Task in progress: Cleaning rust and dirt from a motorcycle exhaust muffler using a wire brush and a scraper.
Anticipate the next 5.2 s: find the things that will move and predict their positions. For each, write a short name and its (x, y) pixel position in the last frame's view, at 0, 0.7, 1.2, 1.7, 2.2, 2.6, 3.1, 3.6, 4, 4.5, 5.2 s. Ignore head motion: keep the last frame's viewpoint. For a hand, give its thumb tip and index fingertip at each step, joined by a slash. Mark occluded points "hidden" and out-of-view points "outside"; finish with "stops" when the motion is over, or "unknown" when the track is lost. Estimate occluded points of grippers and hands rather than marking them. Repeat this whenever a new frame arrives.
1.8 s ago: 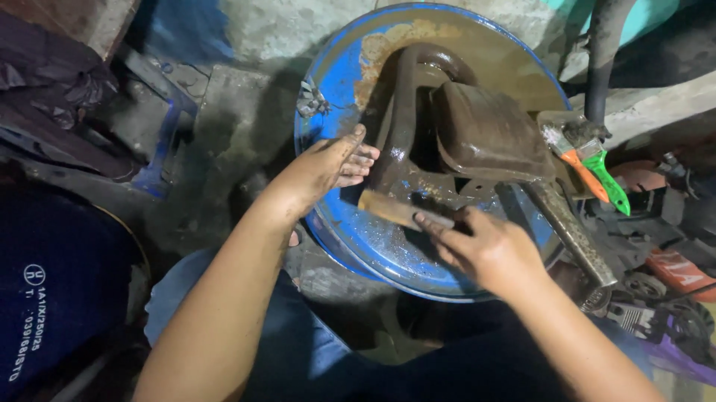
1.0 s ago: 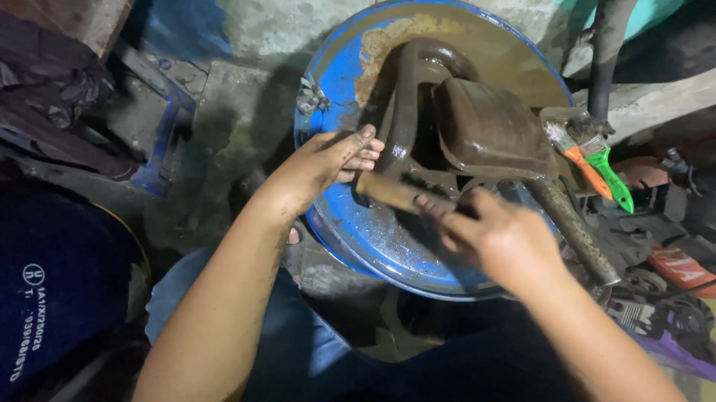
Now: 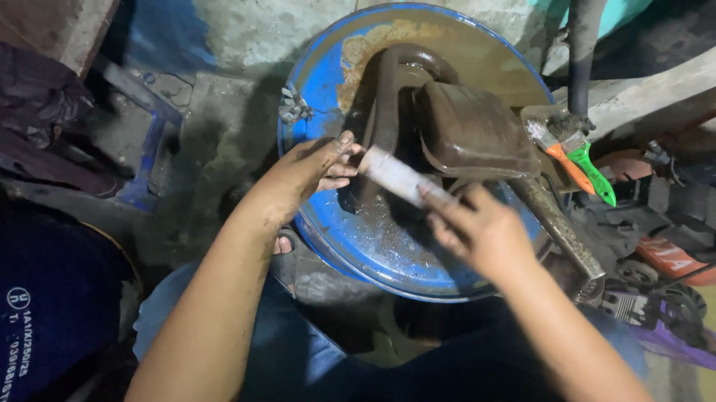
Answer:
wooden-handled wire brush: (427, 194) (437, 191) (422, 221) (433, 192) (405, 220) (422, 198) (408, 173) (407, 226) (450, 226) (613, 198) (574, 176)
left hand: (350, 140)/(363, 148) (344, 132)/(362, 148) (344, 134)/(363, 147) (349, 137)/(360, 146) (343, 134)/(363, 152) (325, 116)/(348, 136) (315, 111)/(343, 134) (318, 112)/(347, 134) (340, 129)/(355, 142) (375, 180)/(362, 172) (356, 169)/(342, 157)
right hand: (436, 222)/(429, 207) (445, 221)/(442, 209) (437, 237)/(435, 234) (440, 221)/(436, 210) (421, 233)/(416, 226) (440, 226)/(431, 206) (454, 209)/(415, 190) (431, 251)/(404, 221) (465, 253)/(446, 222) (610, 245)/(621, 212) (571, 207)/(585, 184)

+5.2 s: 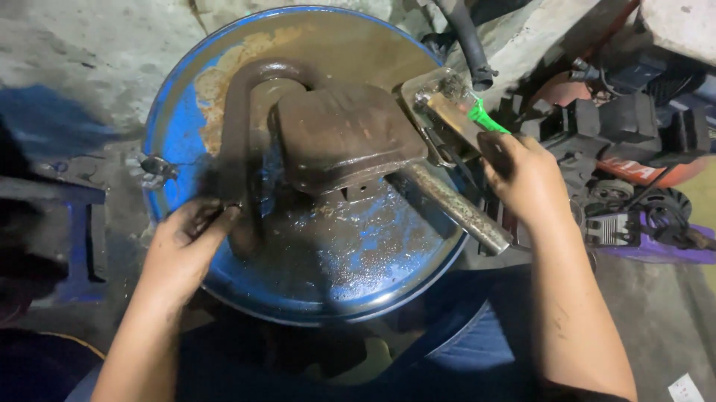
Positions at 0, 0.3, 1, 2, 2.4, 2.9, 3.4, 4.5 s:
wooden-handled wire brush: (479, 136) (494, 146) (486, 154) stops
small thin dark-handled brush: (461, 168) (461, 168) (461, 168) (461, 168) (461, 168) (461, 168) (464, 168) (474, 116)
left hand: (233, 215)/(222, 204) (229, 219)/(226, 212) stops
right hand: (486, 168)/(492, 141) (508, 174)/(507, 153) (494, 178)/(493, 157) (486, 184)/(491, 157) (506, 154)/(514, 155) (507, 158)/(512, 152) (474, 194)/(487, 181) (504, 132)/(493, 111)

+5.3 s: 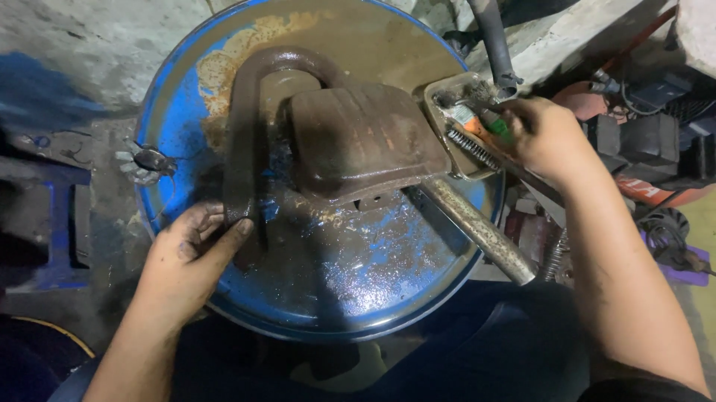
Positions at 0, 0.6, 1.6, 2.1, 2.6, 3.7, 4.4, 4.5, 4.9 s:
small thin dark-handled brush: (506, 115) (522, 116) (325, 234) (295, 249) (302, 249) (292, 241) (306, 250) (319, 222) (302, 240)
left hand: (243, 227)/(235, 219) (243, 223)/(237, 217) (224, 232)/(234, 214) (223, 231)/(234, 211) (232, 223)/(242, 205) (212, 209)/(246, 211) (212, 205)/(248, 207) (216, 205)/(250, 208) (208, 207)/(240, 207)
right hand: (495, 133)/(503, 110) (549, 122)/(534, 141) (346, 252)/(345, 237) (318, 287)/(283, 251) (319, 276)/(283, 250) (314, 262)/(264, 241) (326, 264)/(281, 253) (337, 252)/(289, 237) (323, 253)/(277, 242)

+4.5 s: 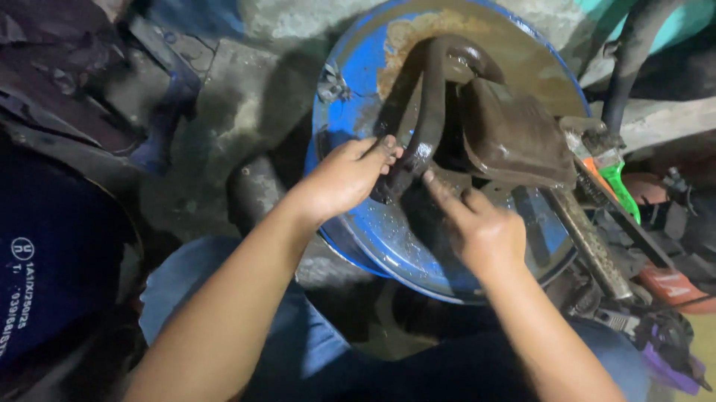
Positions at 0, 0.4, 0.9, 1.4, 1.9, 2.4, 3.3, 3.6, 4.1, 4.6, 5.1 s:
small thin dark-handled brush: (447, 188) (426, 197) (442, 168) (422, 189) (429, 205) (441, 182) (437, 200) (423, 205) (432, 196) (435, 189) (421, 214)
left hand: (396, 135)/(402, 153) (389, 134)/(391, 149) (385, 122)/(388, 148) (388, 119)/(393, 149) (389, 121)/(393, 153) (390, 123)/(391, 150) (390, 126)/(392, 155) (392, 125)/(393, 155) (398, 129)/(395, 155) stops
right hand: (451, 219)/(422, 189) (440, 215)/(411, 189) (449, 203)/(414, 170) (436, 217)/(412, 188) (443, 220)/(412, 198) (442, 205)/(416, 181) (442, 220)/(412, 194) (435, 228)/(404, 202) (435, 217)/(411, 194) (439, 214)/(411, 189) (434, 226)/(406, 207)

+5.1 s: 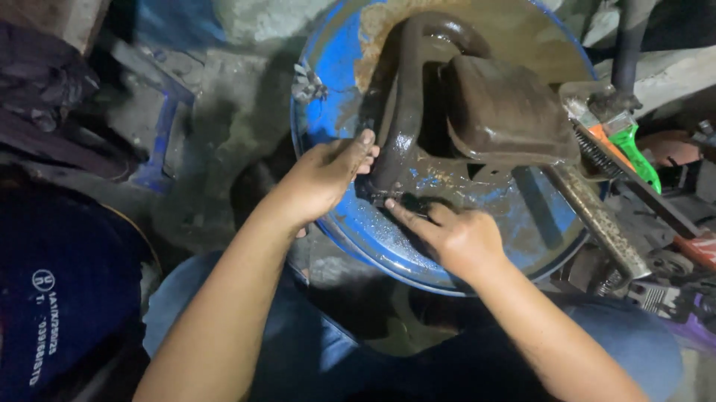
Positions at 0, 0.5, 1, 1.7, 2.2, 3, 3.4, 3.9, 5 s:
small thin dark-handled brush: (415, 207) (421, 200) (409, 201) (390, 186) hidden hidden hidden (427, 182) (439, 172)
left hand: (371, 127)/(375, 150) (379, 141)/(376, 172) (377, 132)/(374, 169) (348, 120)/(375, 145) (344, 99)/(355, 132) (317, 98)/(351, 122) (317, 99)/(343, 125) (349, 117)/(371, 136) (370, 121)/(382, 148)
right hand: (430, 218)/(399, 201) (434, 215)/(404, 202) (425, 213)/(391, 196) (413, 208)/(396, 200) (390, 160)/(401, 180) (377, 166)/(394, 180) (385, 164)/(402, 180) (440, 206)/(410, 179) (437, 200)/(420, 182)

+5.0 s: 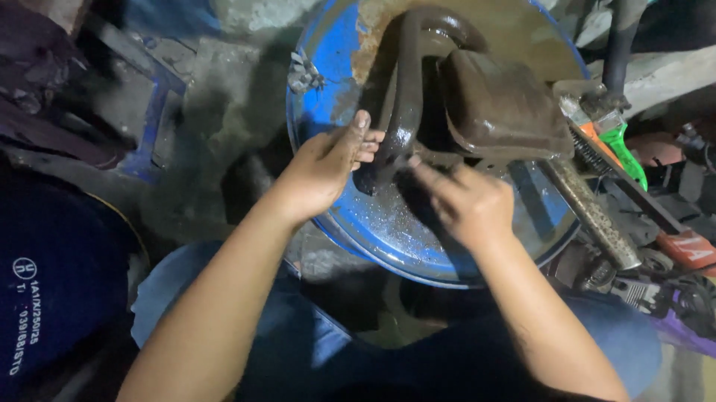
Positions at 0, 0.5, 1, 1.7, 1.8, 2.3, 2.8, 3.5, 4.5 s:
small thin dark-handled brush: (432, 165) (422, 175) (408, 174) (404, 170) (408, 165) (405, 164) (415, 151) (404, 169) (410, 182)
left hand: (364, 110)/(376, 140) (391, 148)/(375, 143) (382, 164)/(373, 139) (382, 166)/(374, 141) (382, 166)/(374, 141) (382, 165)/(373, 140) (382, 165)/(374, 141) (382, 165)/(374, 142) (370, 102)/(383, 135)
right hand: (430, 193)/(413, 175) (435, 186)/(424, 172) (427, 186)/(413, 175) (418, 184)/(406, 174) (423, 178)/(408, 167) (423, 174)/(404, 162) (423, 163)/(408, 146) (416, 177)/(405, 161) (408, 202)/(396, 188)

